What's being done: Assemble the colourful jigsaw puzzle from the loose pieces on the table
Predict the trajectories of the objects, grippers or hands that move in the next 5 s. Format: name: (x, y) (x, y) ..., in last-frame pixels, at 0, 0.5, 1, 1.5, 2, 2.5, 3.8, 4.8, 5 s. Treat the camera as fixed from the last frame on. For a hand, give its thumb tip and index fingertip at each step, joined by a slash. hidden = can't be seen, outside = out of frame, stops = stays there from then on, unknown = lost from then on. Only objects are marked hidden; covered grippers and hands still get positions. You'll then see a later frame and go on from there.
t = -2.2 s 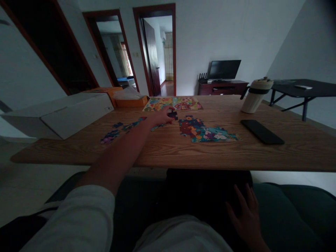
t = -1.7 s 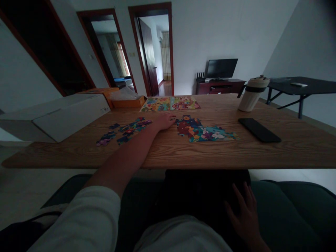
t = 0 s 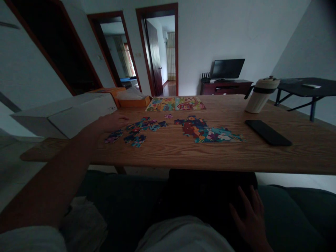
dark puzzle piece with red flower: (117, 133) (117, 134) (136, 128) (161, 118) (175, 125) (177, 125) stops
left hand: (128, 123)/(129, 121) (119, 134)/(121, 133) (142, 134)/(139, 125) (164, 122)/(161, 116) (179, 128)/(178, 125) (180, 127)/(177, 124) unknown

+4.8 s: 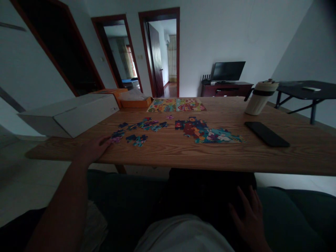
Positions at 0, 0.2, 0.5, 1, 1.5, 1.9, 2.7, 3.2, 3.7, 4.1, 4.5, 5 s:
dark blue puzzle piece with orange streak: (123, 125) (123, 125) (123, 125) (130, 122) (176, 114) (197, 102) (204, 115) (199, 119) (200, 118) (215, 115) (217, 115) (219, 113)

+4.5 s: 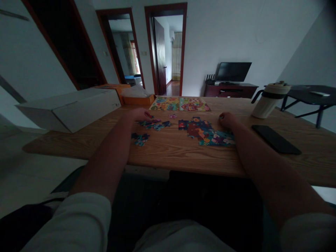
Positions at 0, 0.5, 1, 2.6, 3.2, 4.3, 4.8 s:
dark teal patterned puzzle piece: hidden (149, 118) (144, 112) (173, 125) (180, 124) (181, 131) (181, 131)
left hand: (152, 120)/(152, 118) (150, 126)/(153, 117) (149, 116)/(148, 111) (174, 130)/(179, 120) (185, 126)/(185, 124) (183, 136)/(185, 132) (181, 136)/(184, 130)

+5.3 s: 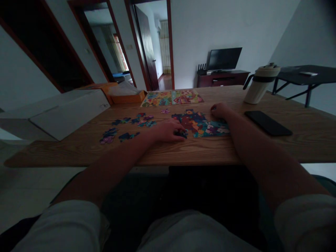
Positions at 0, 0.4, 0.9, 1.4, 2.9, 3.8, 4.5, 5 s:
dark teal patterned puzzle piece: (181, 132) (181, 134) (186, 132) (185, 140) hidden hidden hidden hidden
navy blue puzzle piece: (116, 122) (116, 122) (116, 122) (116, 122) (113, 120) (148, 119) (169, 132) (168, 131)
left hand: (184, 139)/(185, 132) (181, 141)/(187, 132) (186, 138)/(192, 131) (181, 144)/(187, 142) (117, 126)/(116, 115) (145, 127)/(151, 115) (173, 139)/(169, 133) (170, 134)/(174, 130)

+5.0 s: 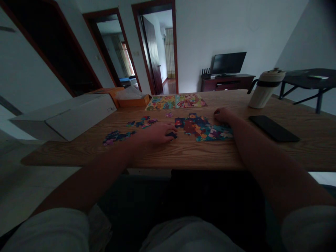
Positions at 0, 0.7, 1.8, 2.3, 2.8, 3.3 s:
navy blue puzzle piece: (171, 134) (179, 110) (177, 116) stops
left hand: (173, 138)/(177, 133) (178, 114)/(180, 112) (174, 120)/(180, 117) (173, 116)/(173, 112) (170, 118)/(168, 113) unknown

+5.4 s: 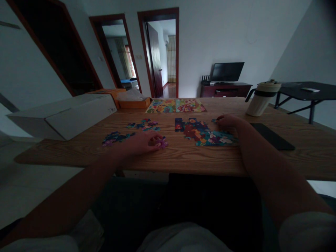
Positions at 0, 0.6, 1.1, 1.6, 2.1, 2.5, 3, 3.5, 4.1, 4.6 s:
dark blue puzzle piece with orange streak: (216, 121) (212, 119) (204, 111) (201, 117) (207, 108) (173, 149) stops
pink puzzle piece: (161, 143) (172, 149) (174, 149) (173, 148) (166, 151) (141, 154) (137, 152) (134, 151) hidden hidden
orange and dark puzzle piece: hidden hidden hidden hidden hidden hidden (139, 143) (156, 126) (184, 120) (182, 121)
left hand: (161, 147)/(162, 139) (171, 152)/(173, 151) (170, 152)/(172, 151) (169, 153)/(172, 150) (161, 162)/(165, 156) (137, 162)/(141, 156) (143, 145)/(141, 144) (157, 126)/(160, 121) (184, 123)/(188, 121) (182, 121)/(185, 120)
right hand: (217, 123)/(217, 123) (213, 123)/(212, 117) (206, 116)/(204, 110) (204, 117)/(202, 115) (212, 109)/(208, 107) (174, 142)/(169, 143) (182, 123)/(179, 122) (200, 108)/(197, 109) (206, 113)/(203, 113) (204, 117)/(201, 117)

